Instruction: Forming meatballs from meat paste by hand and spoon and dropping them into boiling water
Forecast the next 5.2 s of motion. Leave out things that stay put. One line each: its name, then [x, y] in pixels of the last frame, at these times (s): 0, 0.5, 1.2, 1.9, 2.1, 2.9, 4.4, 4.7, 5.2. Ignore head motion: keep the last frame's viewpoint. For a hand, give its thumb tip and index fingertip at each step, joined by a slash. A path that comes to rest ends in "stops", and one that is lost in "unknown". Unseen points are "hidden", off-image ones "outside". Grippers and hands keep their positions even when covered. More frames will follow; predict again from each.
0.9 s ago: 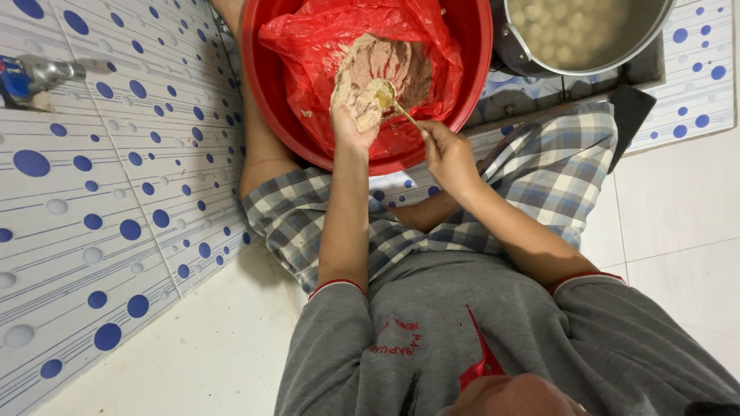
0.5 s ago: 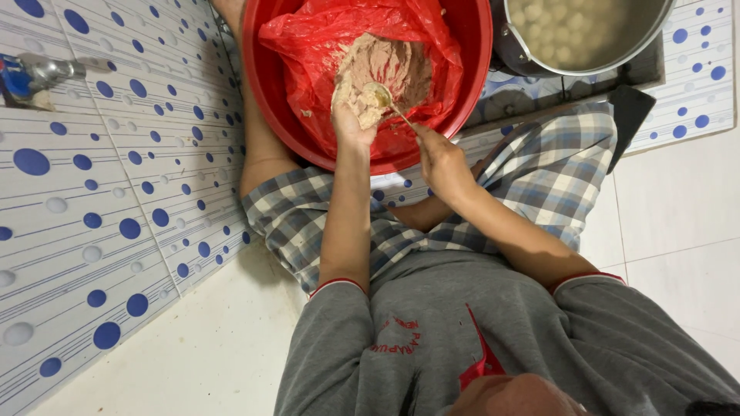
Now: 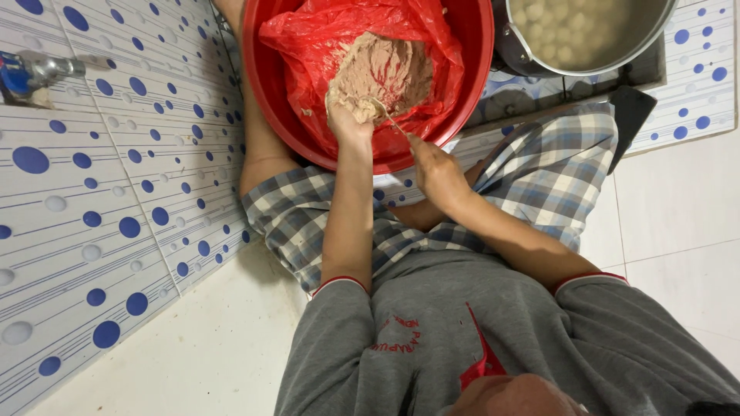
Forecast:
metal spoon: [392, 120] [387, 120] [417, 109] [410, 108] [406, 116] [395, 123] [407, 125] [415, 115] [415, 111]
handful of meat paste: [355, 106] [364, 102] [359, 107] [360, 106] [361, 105] [365, 102] [382, 110] [387, 114] [388, 115]
left hand: [345, 84]/[350, 81] [337, 82]/[362, 83] [340, 74]/[350, 85] [344, 68]/[347, 91] [344, 63]/[349, 89] [356, 81]/[363, 77] [340, 81]/[384, 67] [361, 79]/[398, 88] [373, 84]/[394, 95]
right hand: [414, 152]/[408, 139] [427, 151]/[413, 128] [444, 135]/[434, 123] [435, 137]/[424, 127] [429, 142]/[419, 134] [429, 152]/[416, 134] [435, 143]/[423, 135] [446, 131]/[433, 116] [459, 124]/[442, 113]

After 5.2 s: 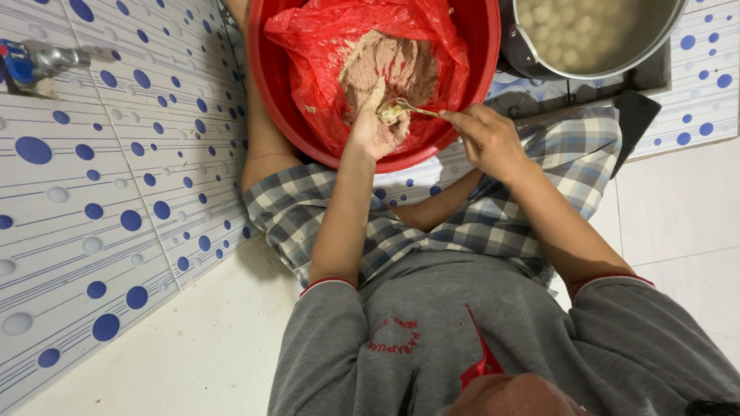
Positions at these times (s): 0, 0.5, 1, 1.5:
metal spoon: [420, 111] [441, 95] stops
handful of meat paste: [392, 114] [368, 96] [367, 94] [375, 101]
left hand: [378, 82]/[398, 94] [353, 78]/[357, 73] [387, 96]/[380, 80] [383, 76]/[398, 90]

